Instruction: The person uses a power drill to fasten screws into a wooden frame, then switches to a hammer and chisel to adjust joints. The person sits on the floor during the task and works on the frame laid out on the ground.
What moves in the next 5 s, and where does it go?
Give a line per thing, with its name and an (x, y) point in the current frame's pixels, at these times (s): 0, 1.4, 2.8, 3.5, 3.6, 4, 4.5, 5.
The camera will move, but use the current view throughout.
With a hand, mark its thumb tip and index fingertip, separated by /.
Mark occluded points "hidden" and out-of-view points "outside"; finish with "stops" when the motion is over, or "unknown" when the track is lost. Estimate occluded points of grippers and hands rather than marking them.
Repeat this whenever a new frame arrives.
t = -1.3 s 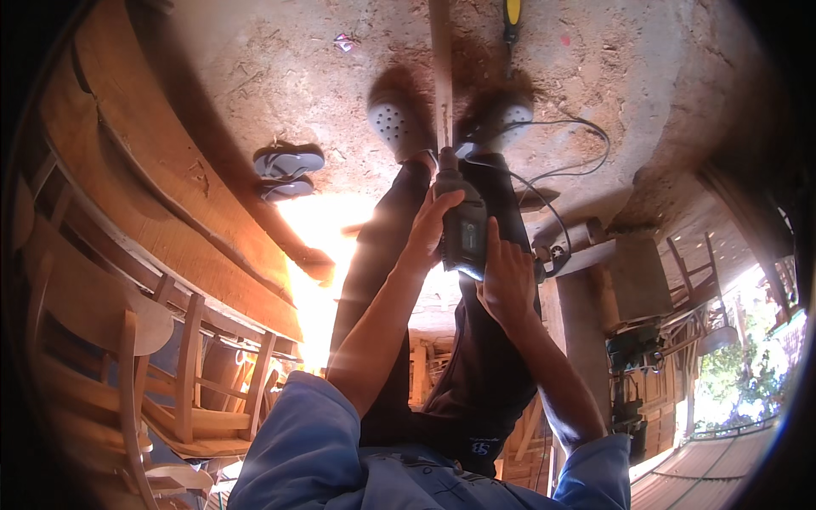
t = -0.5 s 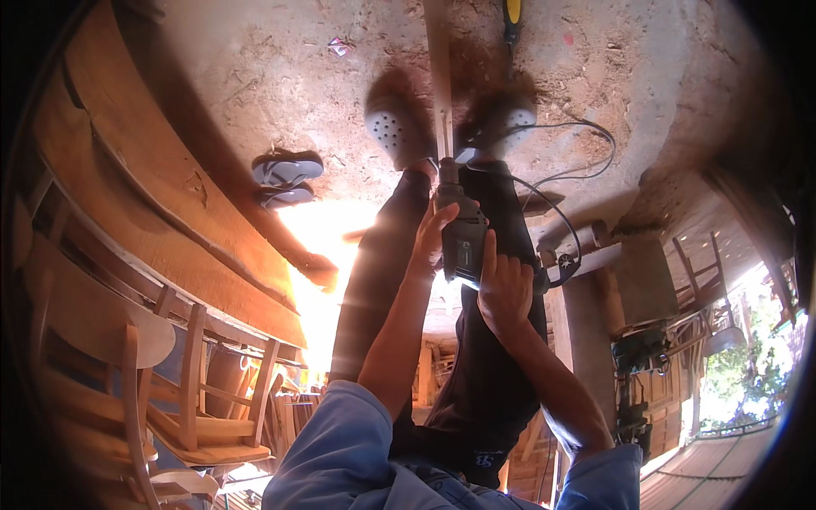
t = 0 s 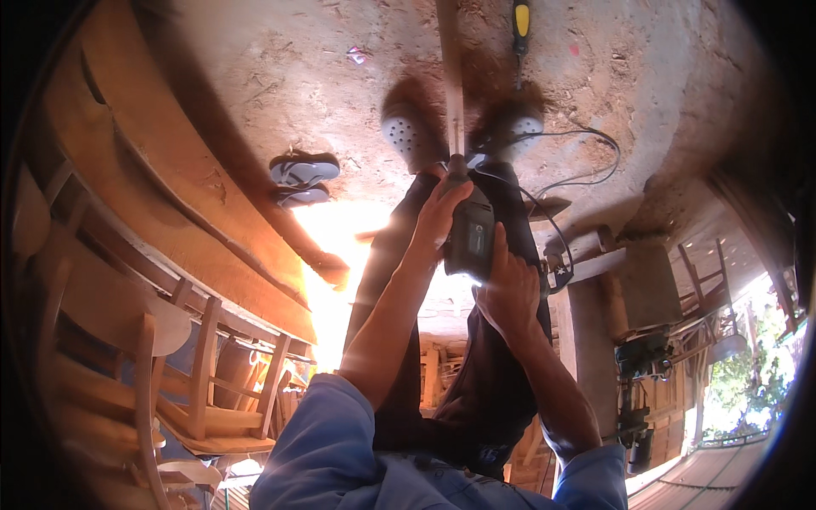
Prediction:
black corded power drill: (469, 228) (473, 199) (472, 207) (474, 234) (477, 229) (475, 224) stops
left hand: (466, 184)/(466, 175) (467, 152)/(471, 161) (471, 159)/(474, 166) (476, 185)/(473, 184) (478, 181)/(474, 181) (477, 175)/(474, 175) stops
right hand: (488, 278)/(502, 226) (492, 249)/(506, 195) (487, 257)/(502, 208) (483, 283)/(504, 231) (485, 280)/(505, 228) (486, 275)/(506, 222) stops

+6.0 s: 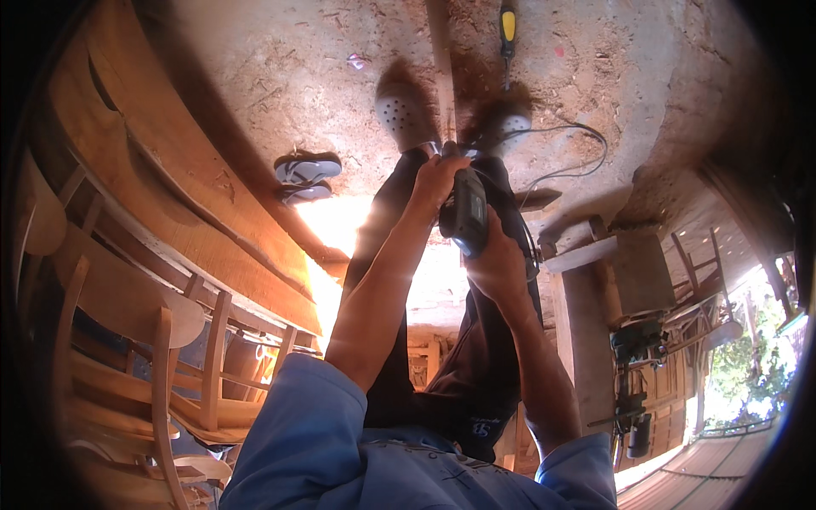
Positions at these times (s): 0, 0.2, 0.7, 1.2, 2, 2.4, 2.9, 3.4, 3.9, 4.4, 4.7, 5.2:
black corded power drill: (465, 204) (466, 202) (467, 196) (467, 191) (464, 175) (466, 183) (472, 210) (470, 209) stops
left hand: (464, 158)/(465, 161) (466, 157)/(464, 161) (465, 151)/(466, 154) (465, 145)/(462, 147) (463, 132)/(463, 138) (463, 142)/(464, 145) (470, 163)/(466, 162) (469, 160)/(465, 161) (469, 160)/(465, 161) (471, 159)/(468, 160) (468, 158)/(465, 159) (466, 155)/(467, 153)
right hand: (470, 249)/(488, 205) (474, 249)/(491, 204) (476, 241)/(491, 197) (478, 234)/(491, 189) (476, 215)/(487, 176) (477, 229)/(492, 185) (482, 262)/(500, 210) (479, 258)/(498, 206) (477, 257)/(497, 205) (481, 256)/(497, 204) (476, 253)/(493, 206) (477, 250)/(493, 204)

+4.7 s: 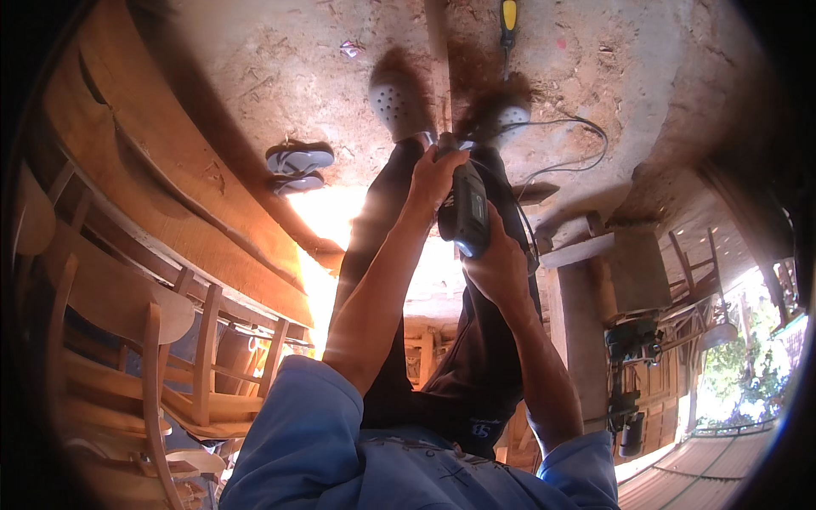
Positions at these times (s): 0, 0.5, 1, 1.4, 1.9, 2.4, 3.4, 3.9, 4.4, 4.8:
black corded power drill: (464, 201) (462, 197) (461, 190) (460, 184) (459, 175) (462, 167) (555, 231) (466, 212) (462, 202) (462, 200)
left hand: (464, 151)/(460, 150) (461, 147)/(462, 145) (461, 139)/(460, 139) (458, 135)/(460, 135) (459, 126)/(455, 127) (457, 118)/(458, 125) (370, 36)/(376, 35) (450, 156)/(470, 168) (451, 150)/(463, 161) (451, 149)/(463, 159)
right hand: (470, 249)/(489, 201) (471, 246)/(489, 198) (470, 236)/(489, 190) (471, 229)/(488, 184) (471, 220)/(486, 176) (474, 204)/(486, 164) (538, 314)/(549, 273) (481, 266)/(502, 212) (477, 257)/(497, 201) (475, 254)/(496, 201)

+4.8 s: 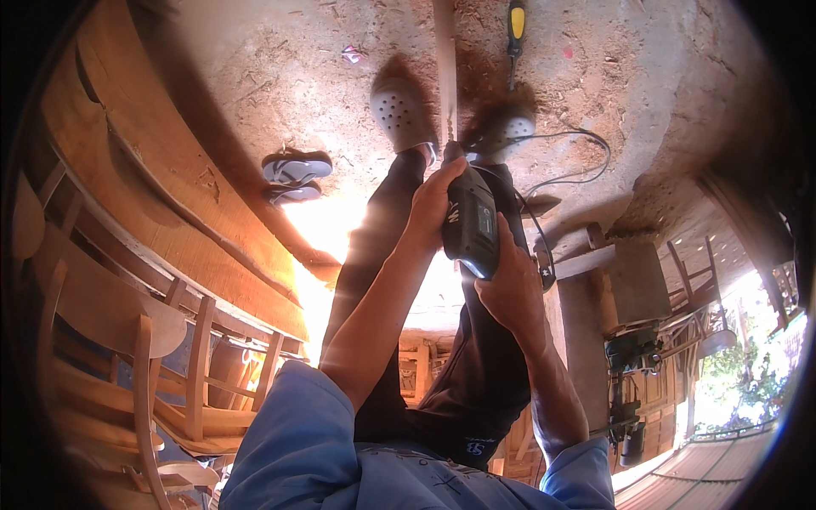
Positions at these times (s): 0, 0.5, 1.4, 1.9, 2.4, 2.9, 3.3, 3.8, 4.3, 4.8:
black corded power drill: (469, 214) (469, 213) (468, 214) (468, 215) (469, 211) (467, 202) (469, 197) (469, 191) stops
left hand: (459, 160)/(470, 171) (458, 158)/(470, 170) (475, 174)/(469, 172) (475, 173)/(468, 169) (474, 163)/(472, 166) (469, 155)/(472, 161) (468, 151)/(470, 156) (470, 146)/(470, 149) stops
right hand: (482, 271)/(504, 215) (479, 267)/(503, 213) (481, 269)/(500, 216) (481, 267)/(499, 215) (477, 262)/(495, 208) (477, 251)/(493, 201) (479, 245)/(494, 196) (477, 238)/(495, 191) (477, 233)/(493, 189) (478, 229)/(492, 185)

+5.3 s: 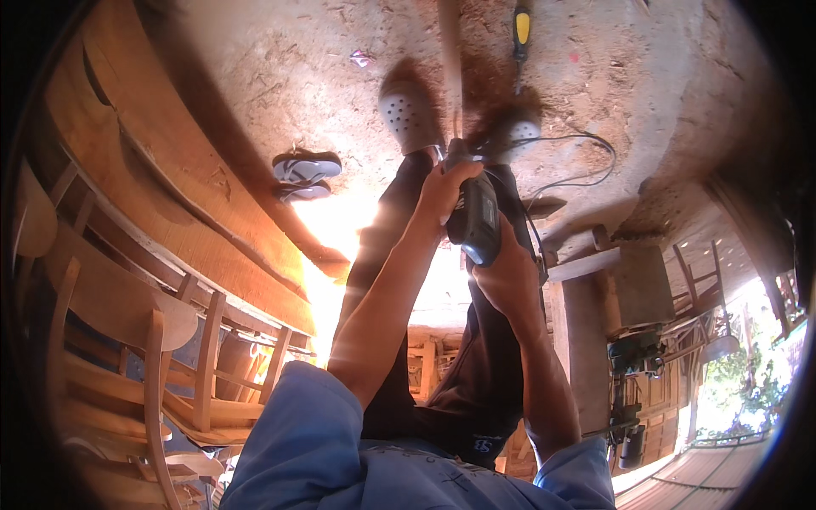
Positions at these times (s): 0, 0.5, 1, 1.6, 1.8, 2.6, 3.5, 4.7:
black corded power drill: (474, 209) (470, 189) (472, 185) (473, 188) (475, 209) (473, 174) (468, 172) (473, 222)
left hand: (477, 164)/(476, 166) (471, 145)/(475, 151) (468, 142)/(475, 152) (469, 145)/(474, 153) (474, 162)/(475, 162) (461, 157)/(444, 145) (456, 133)/(471, 138) (444, 154)/(470, 170)
right hand: (483, 260)/(501, 211) (482, 233)/(496, 192) (487, 231)/(500, 187) (485, 232)/(500, 188) (487, 254)/(503, 206) (487, 227)/(501, 184) (491, 217)/(499, 181) (483, 278)/(511, 228)

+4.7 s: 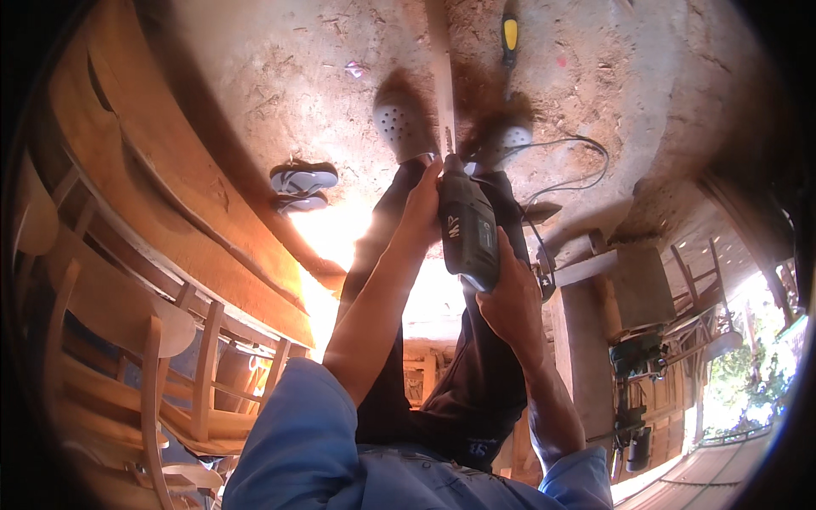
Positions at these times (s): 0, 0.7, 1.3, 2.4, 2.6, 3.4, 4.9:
black corded power drill: (467, 224) (466, 218) (466, 216) (467, 218) (466, 218) (464, 218) (464, 197)
left hand: (437, 159)/(463, 174) (442, 158)/(464, 168) (440, 156)/(463, 166) (466, 164)/(468, 172) (465, 164)/(468, 173) (459, 168)/(465, 175) (461, 144)/(464, 154)
right hand: (479, 279)/(504, 228) (473, 273)/(500, 222) (470, 272)/(499, 219) (481, 271)/(497, 220) (479, 270)/(495, 222) (478, 269)/(494, 223) (475, 244)/(492, 199)

